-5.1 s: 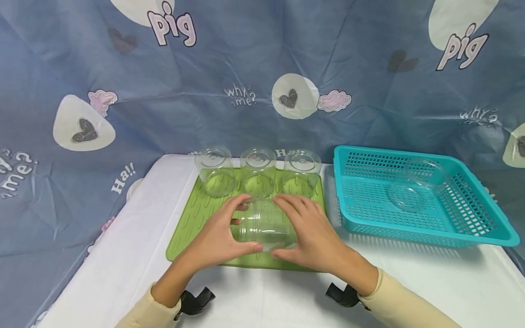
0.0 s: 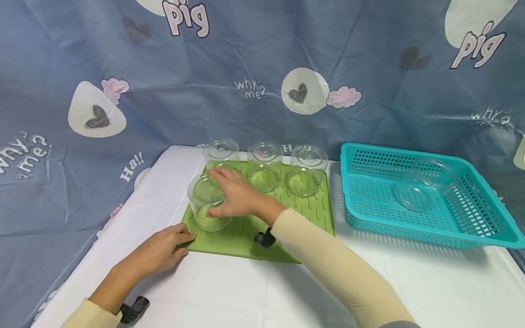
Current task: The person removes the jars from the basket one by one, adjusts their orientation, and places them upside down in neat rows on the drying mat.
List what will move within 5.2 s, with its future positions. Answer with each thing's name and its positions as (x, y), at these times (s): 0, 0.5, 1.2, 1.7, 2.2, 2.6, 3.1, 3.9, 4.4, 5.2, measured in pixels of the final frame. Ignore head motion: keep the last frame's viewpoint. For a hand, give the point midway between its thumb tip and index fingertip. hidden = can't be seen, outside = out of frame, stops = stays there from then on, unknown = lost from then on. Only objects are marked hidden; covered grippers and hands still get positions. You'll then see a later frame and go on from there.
right hand: (201, 191) (199, 192) (224, 206) (313, 185) (375, 176) (415, 170) (431, 165) (434, 172) (431, 170) (431, 165)

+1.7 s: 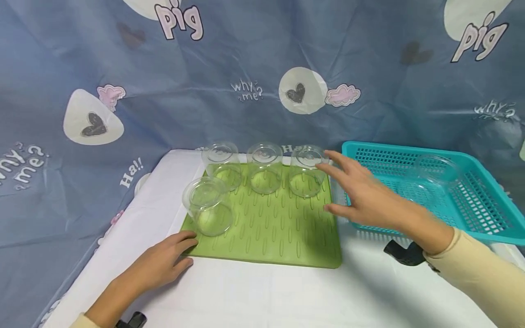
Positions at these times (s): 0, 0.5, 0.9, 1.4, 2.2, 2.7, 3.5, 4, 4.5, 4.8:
clear plastic jar: (428, 181) (428, 181) (428, 181) (428, 181) (429, 179) (427, 178) (426, 174) (452, 158) (465, 153) (447, 153)
right hand: (313, 187) (377, 175) (417, 167) (435, 162) (438, 169) (435, 166) (434, 162) (464, 146) (473, 139) (453, 145)

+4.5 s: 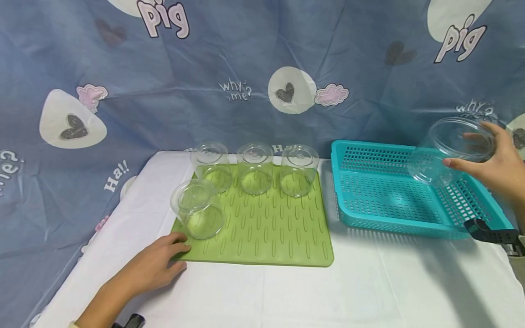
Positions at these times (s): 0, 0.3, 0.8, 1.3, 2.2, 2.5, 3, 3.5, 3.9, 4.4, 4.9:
clear plastic jar: (450, 152) (434, 153) (396, 163) (350, 181) (322, 197) (314, 202) (300, 210) (291, 219) (301, 244) (345, 217) (325, 208)
left hand: (183, 257) (183, 256) (183, 256) (184, 255) (210, 249) (256, 215) (286, 204) (259, 211) (253, 239) (177, 264) (171, 251)
right hand: (456, 137) (438, 143) (399, 163) (348, 182) (315, 200) (304, 203) (289, 216) (308, 220) (322, 243) (349, 214) (322, 203)

